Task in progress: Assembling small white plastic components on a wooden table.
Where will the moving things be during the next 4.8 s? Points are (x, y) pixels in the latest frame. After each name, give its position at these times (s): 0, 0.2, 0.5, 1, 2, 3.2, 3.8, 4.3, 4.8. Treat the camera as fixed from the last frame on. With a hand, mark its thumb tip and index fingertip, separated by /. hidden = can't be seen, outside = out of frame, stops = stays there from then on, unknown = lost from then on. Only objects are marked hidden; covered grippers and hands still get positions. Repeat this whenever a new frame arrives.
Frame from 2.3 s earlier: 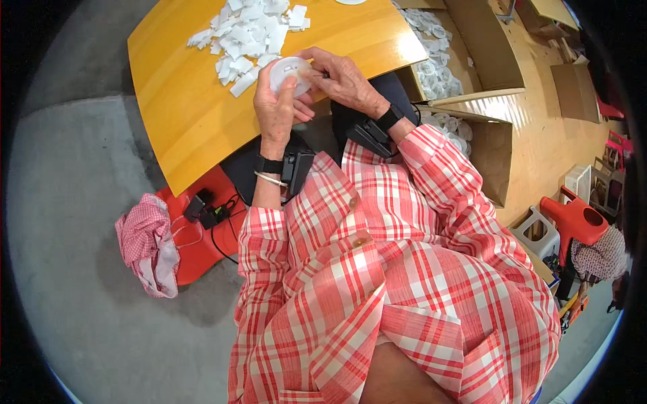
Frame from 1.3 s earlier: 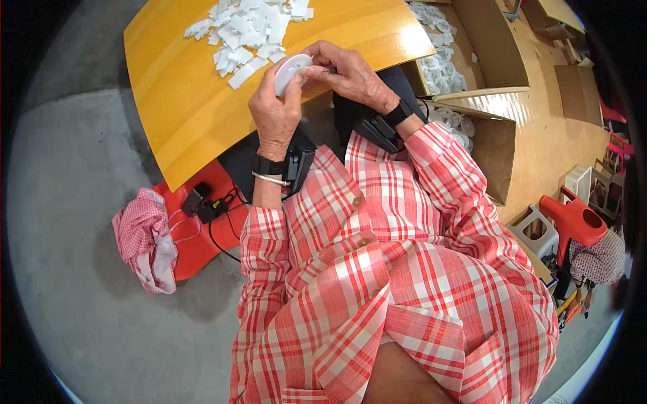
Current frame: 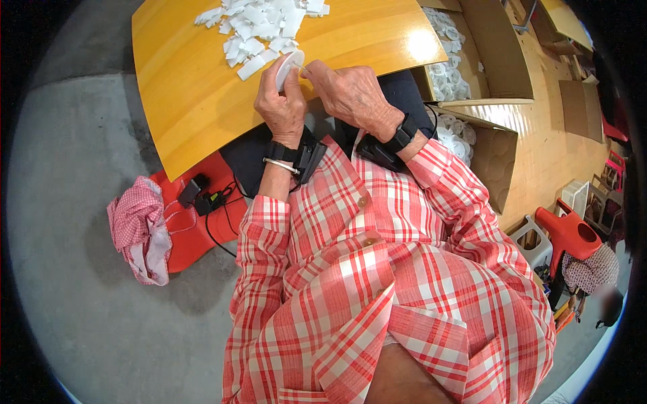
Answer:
white round plastic disc: (289, 70) (289, 69) (288, 69) (288, 67) (469, 136) hidden hidden hidden hidden
small black-handled screwdriver: hidden hidden hidden (298, 64) hidden hidden hidden (414, 15) (414, 15)
right hand: (314, 86)/(320, 75) (314, 84)/(318, 73) (314, 87)/(316, 72) (304, 72)/(306, 72) (470, 138)/(463, 148) (517, 61)/(507, 55) (342, 24)/(341, 2) (481, 81)/(484, 77) (462, 82)/(456, 93)

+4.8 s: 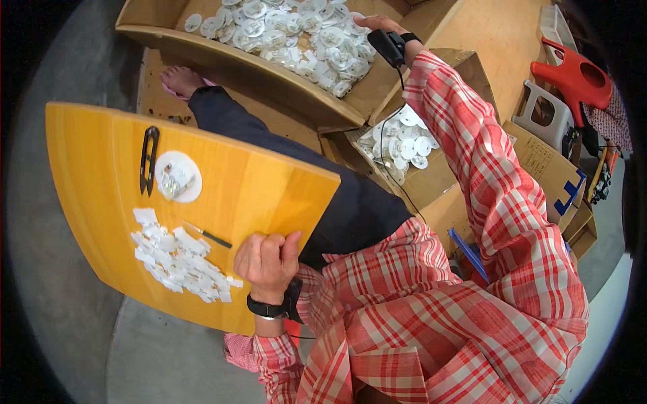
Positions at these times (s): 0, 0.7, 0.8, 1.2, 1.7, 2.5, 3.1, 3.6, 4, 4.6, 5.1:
bunch of white plastic discs: hidden hidden hidden hidden hidden hidden (346, 18) (361, 32) (349, 42) (353, 26) (205, 50)
left hand: (296, 231)/(278, 243) (173, 100)/(163, 100) (212, 70)/(200, 68) (203, 80)/(193, 79) (187, 89)/(179, 85) (193, 80)/(184, 80) (170, 87)/(165, 80) (200, 74)/(192, 73) (317, 246)/(304, 247) (311, 214)/(298, 230) (317, 175)/(308, 190)
right hand: (351, 21)/(358, 32) (320, 29)/(338, 8) (373, 33)/(389, 15) (364, 46)/(366, 19) (376, 26)/(377, 15) (367, 24)/(371, 7) (347, 26)/(351, 11) (348, 42)/(348, 24) (372, 58)/(366, 31) (356, 33)/(348, 21) (257, 2)/outside

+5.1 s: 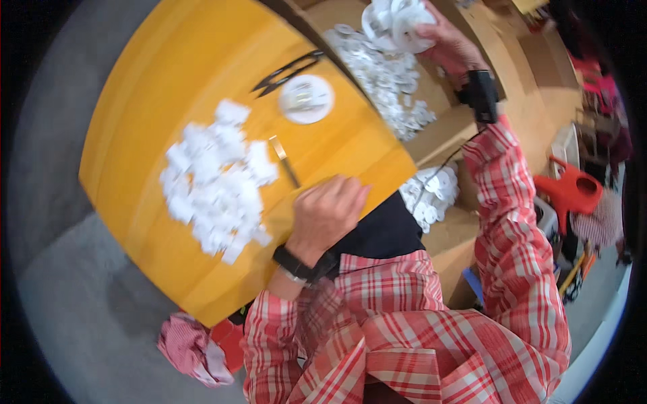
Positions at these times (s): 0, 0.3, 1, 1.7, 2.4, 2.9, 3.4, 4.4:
bunch of white plastic discs: (398, 24) (214, 92) (115, 143) stops
bunch of white plastic discs: hidden hidden hidden hidden hidden (388, 114) (387, 114) (418, 123)
left hand: (367, 186)/(352, 195) (366, 189)/(356, 189) (364, 188)/(351, 189) (362, 206)/(348, 217) (284, 56)/(275, 52) (280, 57)/(271, 51) (277, 56)/(269, 48) (324, 114)/(319, 102)
right hand: (423, 29)/(400, 7) (222, 71)/(215, 71) (206, 44)/(223, 27) (386, 116)/(400, 110) (385, 101)/(409, 104) (381, 117)/(394, 104) (384, 126)/(387, 97) (426, 122)/(419, 112)

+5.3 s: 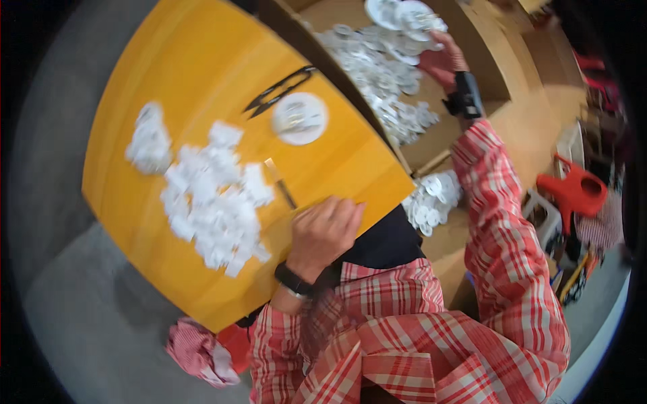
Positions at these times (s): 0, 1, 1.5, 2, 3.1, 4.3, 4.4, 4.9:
bunch of white plastic discs: (407, 22) (183, 111) (201, 99) (199, 99) (183, 103) stops
left hand: (357, 204)/(343, 216) (371, 203)/(360, 200) (376, 200)/(368, 199) (374, 196)/(362, 195) (364, 202)/(351, 215) (286, 69)/(279, 62) (283, 68)/(276, 61) (287, 62)/(277, 57)
right hand: (434, 30)/(407, 22) (183, 109)/(182, 92) (192, 103)/(209, 73) (222, 110)/(217, 48) (448, 105)/(442, 96) (400, 122)/(399, 107) (397, 121)/(396, 106) (425, 104)/(423, 96)

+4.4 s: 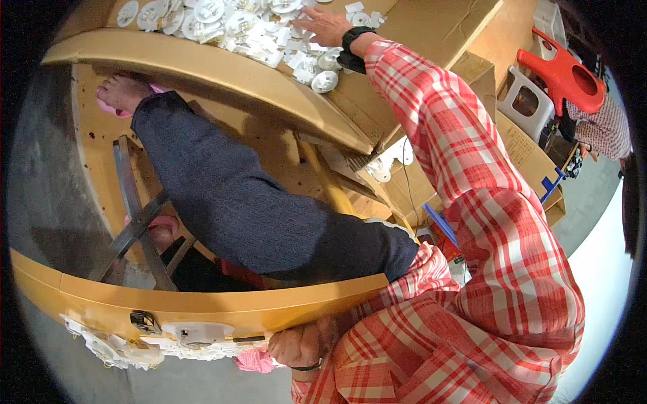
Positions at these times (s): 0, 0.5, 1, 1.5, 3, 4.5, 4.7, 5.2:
bunch of white plastic discs: hidden hidden (318, 32) (315, 31) (298, 50) (312, 59) (317, 60) (311, 48)
left hand: (124, 77)/(112, 76) (121, 72)/(108, 74) (115, 82)/(103, 81) (111, 84)/(100, 85) (111, 81)/(101, 80) (107, 81)/(98, 81) (159, 105)/(149, 101) (322, 314)/(310, 328)
right hand: (307, 39)/(296, 20) (340, 2)/outside (317, 41)/(330, 17) (305, 34)/(309, 9) (290, 50)/(278, 27) (298, 59)/(296, 47) (331, 66)/(308, 50) (318, 56)/(302, 38)

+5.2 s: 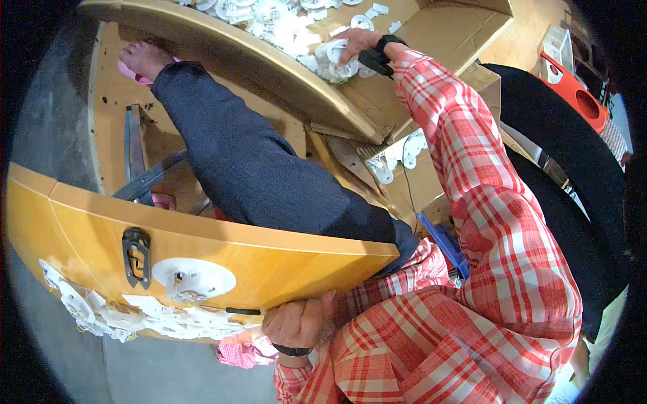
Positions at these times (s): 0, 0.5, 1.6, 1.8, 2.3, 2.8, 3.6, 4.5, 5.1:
bunch of white plastic discs: (337, 60) (342, 21) (90, 143) (97, 145) (92, 170) (96, 157) (100, 157) hidden hidden
left hand: (321, 285)/(308, 298) (301, 248)/(291, 266) (279, 130)/(270, 131) (275, 130)/(264, 129) (274, 122)/(264, 124) (274, 118)/(263, 119) (269, 116)/(255, 135) (297, 158)/(283, 168) (196, 52)/(192, 48)
right hand: (341, 68)/(329, 51) (348, 11)/(343, 16) (91, 106)/(94, 98) (90, 116)/(96, 109) (87, 156)/(104, 130) (122, 130)/(99, 111) outside (376, 48)/(354, 13) (350, 32)/(341, 16)

